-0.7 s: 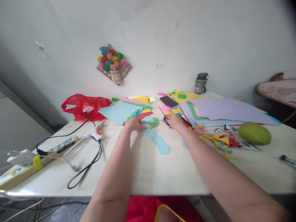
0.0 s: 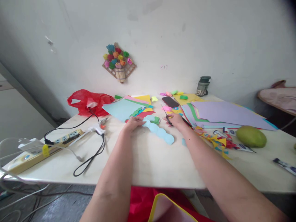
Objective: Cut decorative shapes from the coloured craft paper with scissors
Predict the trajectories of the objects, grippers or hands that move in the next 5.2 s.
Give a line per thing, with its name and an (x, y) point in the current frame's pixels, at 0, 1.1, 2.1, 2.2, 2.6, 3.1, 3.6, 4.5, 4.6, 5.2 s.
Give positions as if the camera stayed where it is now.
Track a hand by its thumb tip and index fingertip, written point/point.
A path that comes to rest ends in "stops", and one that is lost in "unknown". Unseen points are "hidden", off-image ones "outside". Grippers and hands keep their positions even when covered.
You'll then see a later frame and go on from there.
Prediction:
black-handled scissors: (167, 117) (169, 115) (169, 111) (169, 110) (167, 110) (160, 115) (158, 119) stops
light blue scalloped paper strip: (159, 132) hidden (151, 115) (151, 114) (149, 114) (143, 111) stops
right hand: (163, 118)/(164, 118) (164, 117)/(165, 113) (163, 116)/(166, 113) (164, 114)/(166, 111) (162, 115)/(163, 110) (158, 115)/(159, 120) (155, 117)/(156, 122) stops

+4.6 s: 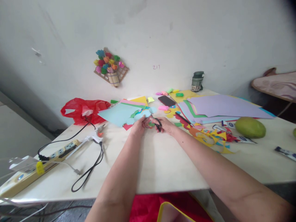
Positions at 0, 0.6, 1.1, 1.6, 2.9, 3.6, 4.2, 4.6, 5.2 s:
black-handled scissors: (155, 120) (155, 120) (155, 120) (154, 120) (160, 113) (156, 116) (154, 119) stops
left hand: (146, 115)/(146, 114) (145, 115)/(145, 114) (145, 116)/(145, 114) (145, 117)/(146, 114) (150, 118)/(149, 121) (143, 114)/(143, 115) (141, 114)/(142, 114) (141, 114)/(141, 113) (146, 114)/(146, 114)
right hand: (151, 118)/(153, 124) (150, 120)/(154, 124) (150, 120)/(154, 124) (149, 121)/(154, 125) (155, 118)/(158, 114) (153, 115)/(155, 119) (150, 119)/(154, 123) stops

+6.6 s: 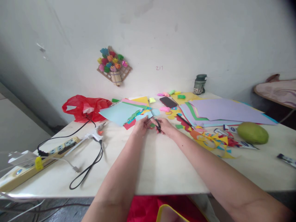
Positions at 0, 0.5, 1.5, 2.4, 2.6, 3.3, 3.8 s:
left hand: (148, 116)/(148, 115) (140, 117)/(140, 115) (139, 114)/(138, 114) (146, 115)/(146, 114) stops

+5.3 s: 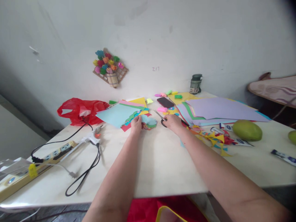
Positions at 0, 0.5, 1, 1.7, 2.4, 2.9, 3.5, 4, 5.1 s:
light blue scalloped paper strip: (145, 120) (152, 121) (153, 120) (155, 116) stops
black pen: (185, 123) (185, 123) (185, 123) (185, 123) (185, 123) (185, 123) (185, 123) (183, 116) (185, 112)
left hand: (142, 116)/(144, 119) (147, 118)/(146, 123) (147, 121)/(147, 122) (158, 124)/(156, 118) (155, 124)/(154, 119) (155, 123)/(153, 119) (179, 128)/(178, 125) (173, 120)/(173, 120) (175, 123)/(175, 126)

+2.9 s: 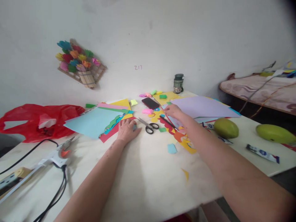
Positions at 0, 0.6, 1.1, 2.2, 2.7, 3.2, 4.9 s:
black pen: (168, 122) (168, 122) (169, 118) (170, 114) (166, 111) hidden (132, 109)
small green paper scrap: (162, 129) (162, 129) (162, 129) (163, 129) (171, 137) (174, 142) (174, 142)
left hand: (140, 128)/(137, 124) (165, 133)/(164, 129) (158, 124)/(158, 124) (161, 128)/(161, 130) (171, 135)/(170, 136) (143, 114)/(144, 118) (137, 115)/(137, 115)
right hand: (166, 113)/(165, 114) (167, 122)/(171, 122) (171, 122)/(172, 122) (171, 116)/(173, 115) (166, 114)/(167, 115) (150, 112)/(149, 113) unknown

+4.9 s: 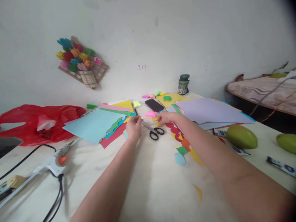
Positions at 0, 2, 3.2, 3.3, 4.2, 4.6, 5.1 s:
yellow paper circle: hidden hidden (160, 116) (160, 116) (165, 114) (141, 123) (134, 128)

